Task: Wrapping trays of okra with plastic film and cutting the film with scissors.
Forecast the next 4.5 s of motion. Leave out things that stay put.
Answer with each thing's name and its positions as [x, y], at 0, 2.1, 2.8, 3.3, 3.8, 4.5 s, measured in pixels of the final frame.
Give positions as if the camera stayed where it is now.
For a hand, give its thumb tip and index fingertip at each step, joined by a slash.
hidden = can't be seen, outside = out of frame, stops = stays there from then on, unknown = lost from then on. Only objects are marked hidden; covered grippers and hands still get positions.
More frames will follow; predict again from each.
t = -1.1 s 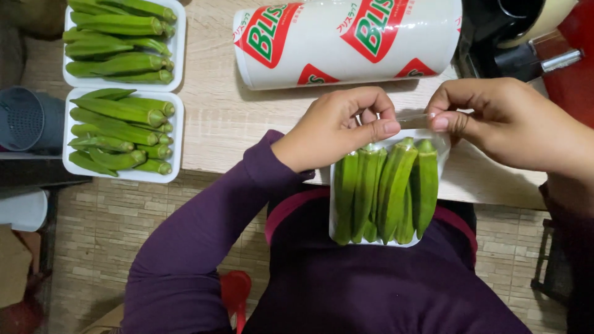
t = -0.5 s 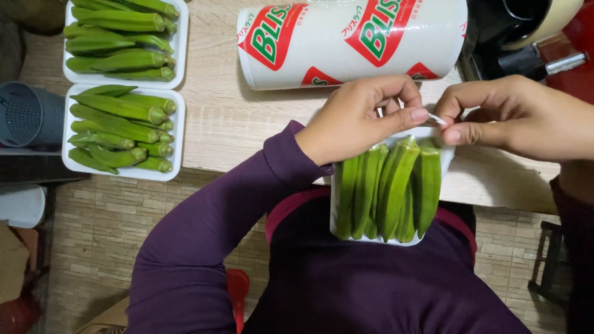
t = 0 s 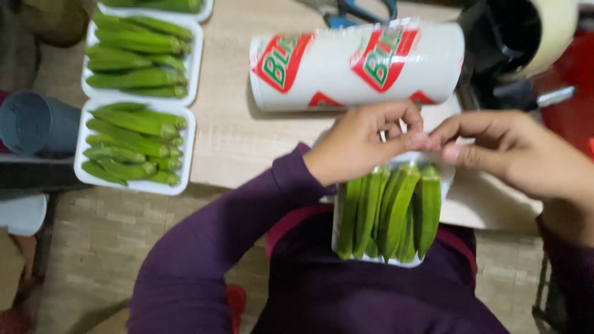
film-wrapped white tray of okra: [388, 210] [407, 203] [404, 249] [400, 238] [415, 222] [362, 166]
left hand: [427, 140]/[418, 142] [431, 144]/[443, 152] [383, 188]/[413, 199] [324, 168]/[360, 152] [302, 192]/[364, 172] [240, 146]/[281, 116]
right hand: [447, 155]/[424, 149] [435, 179]/[445, 146] [469, 189]/[432, 194] [480, 180]/[416, 156] [456, 232]/[410, 220] [424, 168]/[445, 119]

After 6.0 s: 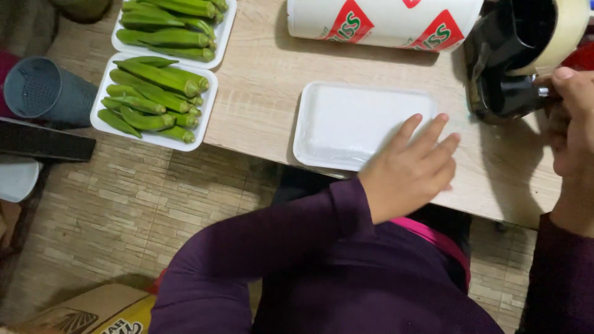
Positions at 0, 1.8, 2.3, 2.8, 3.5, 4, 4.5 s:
strip of clear tape: hidden hidden [535, 191] [458, 157] [329, 100] [336, 126] [334, 122]
left hand: [447, 176]/[448, 163] [532, 109]/[519, 87] [549, 104]/[544, 113] [562, 144]/[558, 144] [226, 133]/[241, 95] [232, 136]/[252, 101] [240, 134]/[256, 106]

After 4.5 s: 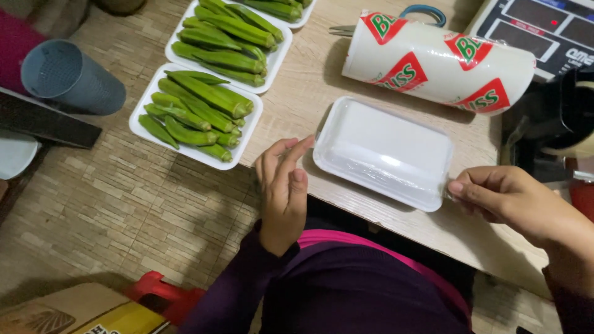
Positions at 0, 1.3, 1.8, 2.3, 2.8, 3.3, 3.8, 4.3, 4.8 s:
strip of clear tape: [382, 167] [380, 177] [383, 187] [384, 188] hidden hidden hidden hidden hidden
strip of clear tape: hidden hidden hidden hidden hidden hidden outside [575, 283] [562, 255]
left hand: [299, 170]/[312, 141] [346, 209]/[331, 164] [350, 163]/[326, 127] [343, 164]/[326, 130] [362, 173]/[321, 125] [558, 181]/[542, 172] [565, 183]/[536, 169] [566, 182]/[537, 170] [593, 187]/[575, 193]
right hand: [451, 186]/[463, 210] [438, 198]/[441, 219] [438, 200]/[444, 219] [436, 198]/[444, 216] [513, 186]/[525, 184] [593, 155]/[576, 164] outside outside [532, 332]/[524, 333]

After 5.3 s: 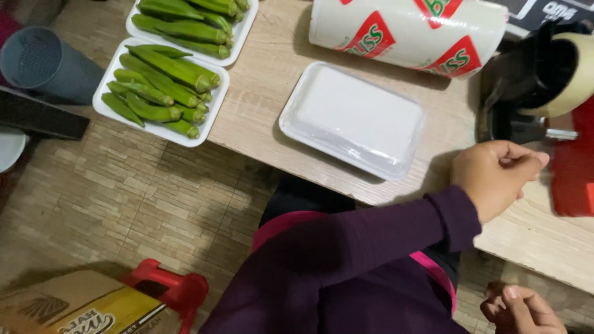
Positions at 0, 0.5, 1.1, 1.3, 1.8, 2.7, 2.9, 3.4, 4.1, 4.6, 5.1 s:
film-wrapped white tray of okra: [352, 121] [352, 121] [352, 121] [352, 121] [352, 121] [352, 121] [352, 121] [358, 130] [358, 132] [349, 160] [347, 169]
strip of clear tape: [522, 223] [492, 169] [373, 75] [374, 77] [362, 81] [368, 97] [375, 96] [370, 91] hidden hidden hidden
left hand: [546, 159]/[541, 168] [423, 163]/[444, 128] [273, 93]/[297, 60] [275, 88]/[301, 62] [277, 87]/[300, 66] [271, 90]/[266, 61] [340, 114]/[324, 63] [345, 111]/[304, 62] [326, 116]/[285, 64] [255, 117]/[282, 98] [270, 121]/[290, 107]
right hand: [510, 293]/[504, 300] [526, 224]/[518, 213] [455, 123]/[455, 95] [442, 126]/[443, 103] [429, 129]/[428, 105] [425, 133]/[416, 122] [427, 131]/[418, 119] [419, 143]/[405, 123] [426, 158]/[417, 120] [366, 223]/[369, 203] [429, 177]/[415, 149]

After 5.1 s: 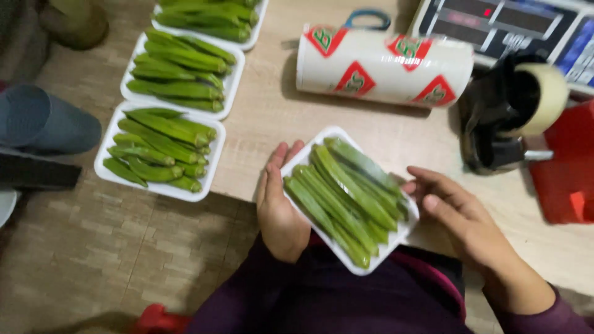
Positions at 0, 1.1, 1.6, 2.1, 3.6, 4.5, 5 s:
film-wrapped white tray of okra: [348, 199] outside outside hidden hidden hidden hidden
Bliss plastic film roll: [384, 66] [384, 66] [384, 66] [384, 66] [384, 66] [339, 148] [340, 163]
white foam tray of okra: [160, 150] [160, 150] [160, 150] [160, 150] [443, 223] [497, 236] [497, 236]
left hand: [271, 166]/[287, 148] [299, 174]/[301, 154] [289, 149]/[293, 144] [112, 206]/[130, 171] [361, 88]/[352, 53] [342, 177]/[352, 112] [342, 203]/[353, 131]
right hand: [426, 201]/[408, 173] outside unknown

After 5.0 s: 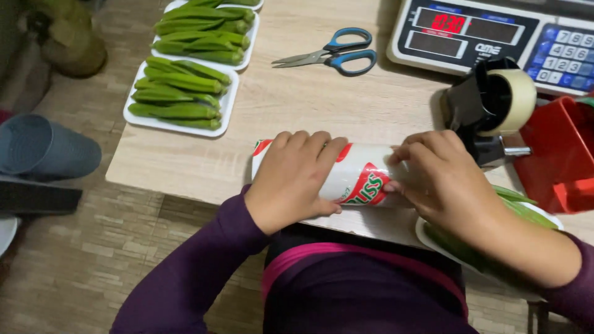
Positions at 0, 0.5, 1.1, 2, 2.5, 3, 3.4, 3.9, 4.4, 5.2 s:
Bliss plastic film roll: [334, 173] [340, 170] [365, 181] [325, 181] [350, 172] [393, 159] [401, 157] [402, 166] [444, 202] [462, 196]
white foam tray of okra: [497, 232] [497, 232] [497, 232] [497, 232] [497, 232] [497, 232] [492, 234] [523, 259] [593, 106] [449, 116]
left hand: [337, 212]/[343, 143] [356, 172]/[349, 155] [348, 148]/[317, 153] [349, 154]/[355, 120] [372, 157]/[412, 150] [398, 179]/[437, 185] [420, 166]/[458, 172] [439, 175]/[468, 183] [527, 247]/[547, 252] [571, 325]/outside
right hand: [388, 188]/[394, 160] [415, 172]/[407, 174] [462, 133]/[467, 142] [486, 120]/[486, 121] [459, 135]/[461, 137] outside/[588, 258] [561, 241]/[552, 243] outside/[583, 261] outside [508, 118]/[490, 107]

